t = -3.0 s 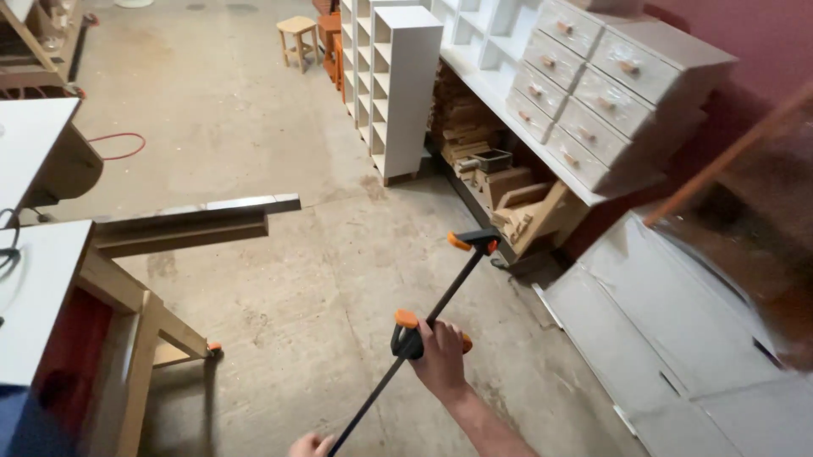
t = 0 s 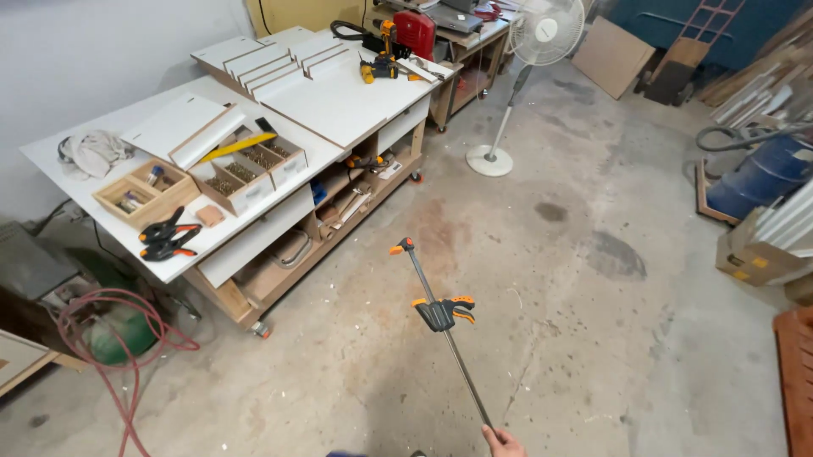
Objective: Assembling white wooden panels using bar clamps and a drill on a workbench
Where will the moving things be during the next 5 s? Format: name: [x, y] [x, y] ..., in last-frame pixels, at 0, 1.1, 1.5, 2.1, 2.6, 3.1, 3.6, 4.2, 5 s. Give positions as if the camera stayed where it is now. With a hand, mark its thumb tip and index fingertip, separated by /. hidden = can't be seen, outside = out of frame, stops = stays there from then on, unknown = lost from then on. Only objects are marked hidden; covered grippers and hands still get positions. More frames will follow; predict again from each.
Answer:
black and orange bar clamp: [443, 325] [368, 103] [340, 100] [336, 107] [341, 91] stops
white panel assembly with pocket holes: [180, 126] [180, 126] [180, 126] [180, 126] [180, 126] [180, 126] [180, 126] [192, 125] [283, 46]
left hand: outside [363, 220]/[360, 229] unknown
right hand: [482, 425]/[484, 437] [415, 105]/[418, 111] [381, 83]/[382, 87] [377, 87]/[375, 88] [357, 81]/[358, 97] [301, 88]/[312, 88] [235, 101]/[241, 115] [215, 102]/[223, 113] [320, 80]/[314, 82]

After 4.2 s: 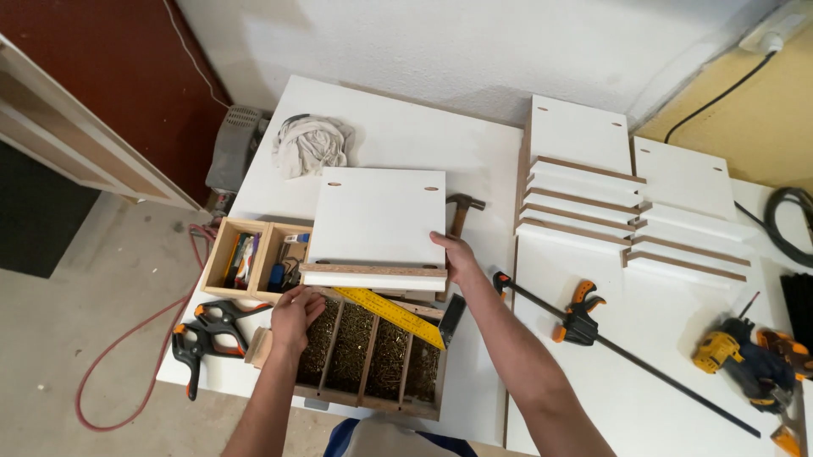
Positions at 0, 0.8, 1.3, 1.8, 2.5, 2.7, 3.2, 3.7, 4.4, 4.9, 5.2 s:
white panel assembly with pocket holes: [379, 226] [570, 318] outside outside outside outside outside outside [634, 455] [628, 447] outside
left hand: [308, 289]/[304, 288] [472, 310]/[460, 287] outside outside outside outside outside outside [551, 439]/[530, 425] [550, 433]/[527, 417] [563, 436]/[547, 398]
right hand: [426, 233]/[433, 234] [570, 391]/[567, 358] outside outside outside outside outside outside outside outside outside

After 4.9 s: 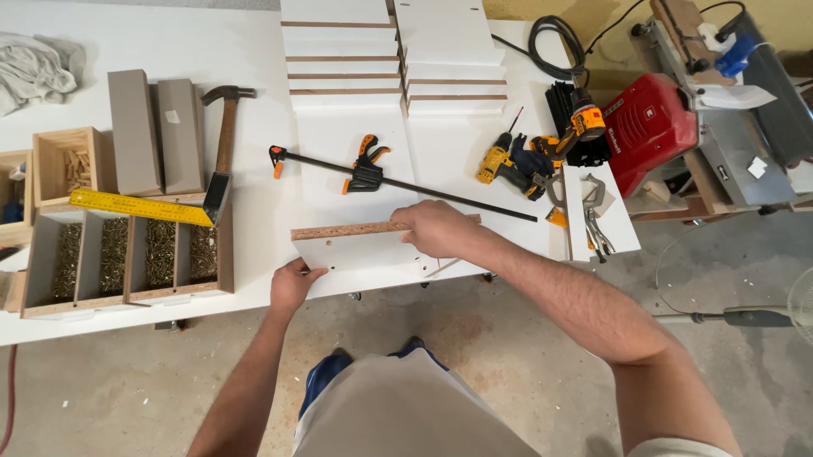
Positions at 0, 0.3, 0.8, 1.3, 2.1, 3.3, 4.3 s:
white panel assembly with pocket holes: [379, 250] [434, 218] [546, 240] [418, 232] [375, 231] [388, 237] [401, 238]
left hand: [328, 269]/[313, 266] [341, 268]/[323, 243] [468, 370]/[456, 371] [321, 309]/[307, 319] [310, 310]/[303, 310] [319, 281]/[309, 283] [315, 279]/[306, 278]
right hand: [407, 239]/[392, 228] [480, 221]/[468, 205] [607, 258]/[603, 235] [452, 238]/[443, 226] [401, 230]/[394, 223] [401, 238]/[395, 220] [436, 263]/[431, 252]

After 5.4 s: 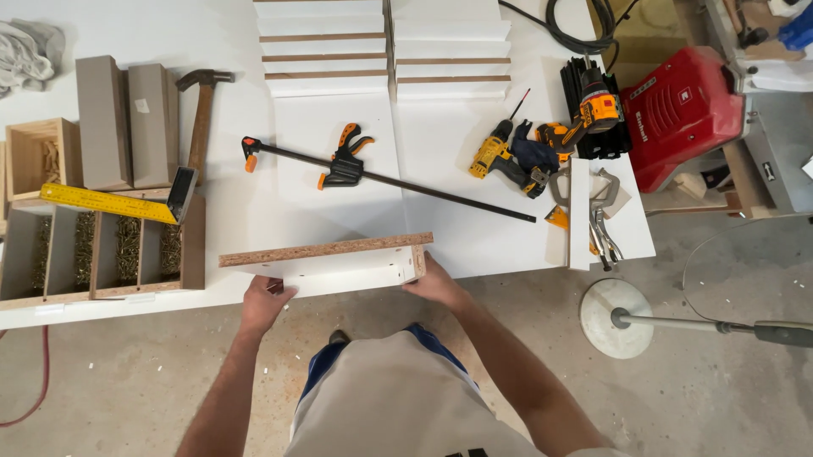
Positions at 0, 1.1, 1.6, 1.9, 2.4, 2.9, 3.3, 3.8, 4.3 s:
white panel assembly with pocket holes: [337, 260] [339, 261] [320, 262] [331, 261] stops
narrow white wooden strip: [579, 213] [579, 213] [579, 213] [584, 200] [453, 321] [298, 304] [316, 288] [327, 285] [336, 283]
left hand: [294, 295]/[278, 280] [287, 280]/[277, 280] [284, 281]/[281, 286] [289, 296]/[284, 295] [304, 345]/[305, 343] [250, 308]/[249, 303] [262, 302]/[251, 295] [290, 303]/[271, 272] [294, 303]/[276, 277]
right hand: [392, 290]/[409, 251] [402, 289]/[416, 264] [543, 237]/[574, 232] [570, 234]/[595, 237] [482, 357]/[485, 324] [346, 319]/[348, 293] [352, 297]/[348, 282] [354, 296]/[352, 279] [372, 316]/[376, 312]

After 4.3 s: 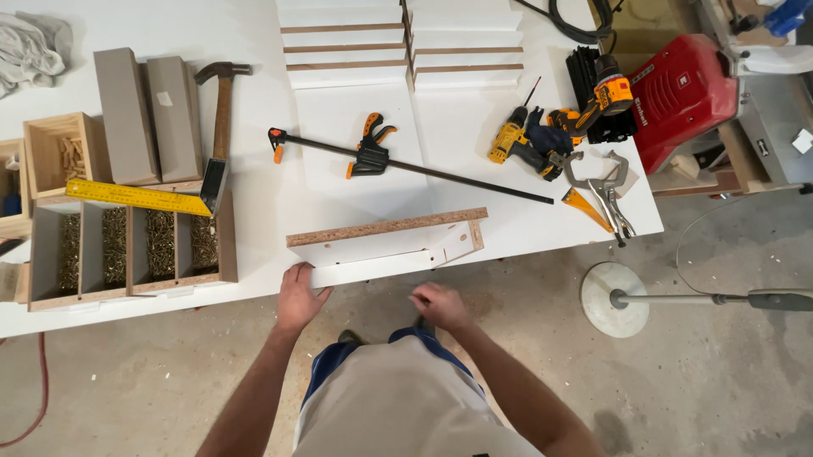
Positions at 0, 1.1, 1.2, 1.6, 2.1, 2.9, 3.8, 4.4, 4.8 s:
right hand: [408, 300]/[412, 295] [425, 276]/[430, 250] [427, 275]/[432, 249] [427, 278]/[432, 252] stops

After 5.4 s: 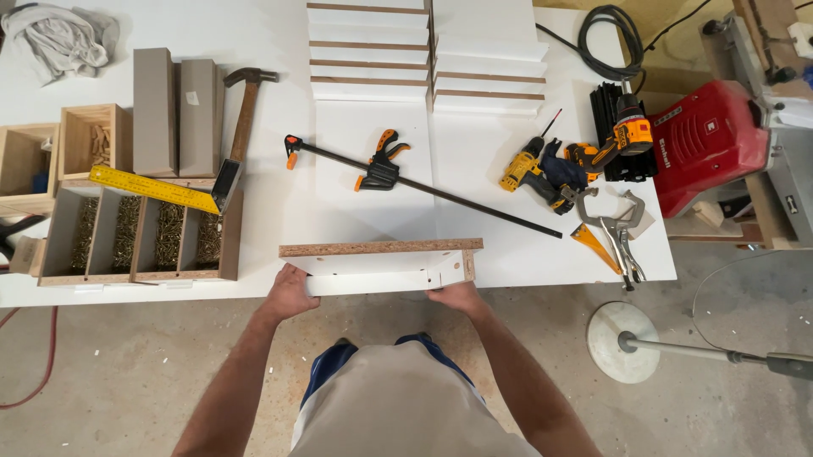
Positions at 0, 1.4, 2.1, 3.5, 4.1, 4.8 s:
white panel assembly with pocket holes: [384, 258] [387, 257] [384, 258] [382, 257] [374, 257] [355, 262]
left hand: [318, 302]/[306, 276] [320, 300]/[308, 273] [325, 299]/[310, 274] [326, 298]/[309, 270] [326, 297]/[307, 269] [327, 298]/[305, 259]
right hand: [420, 294]/[430, 276] [424, 293]/[439, 278] [425, 292]/[443, 280] [424, 292]/[440, 277] [420, 295]/[438, 269] [425, 294]/[439, 257]

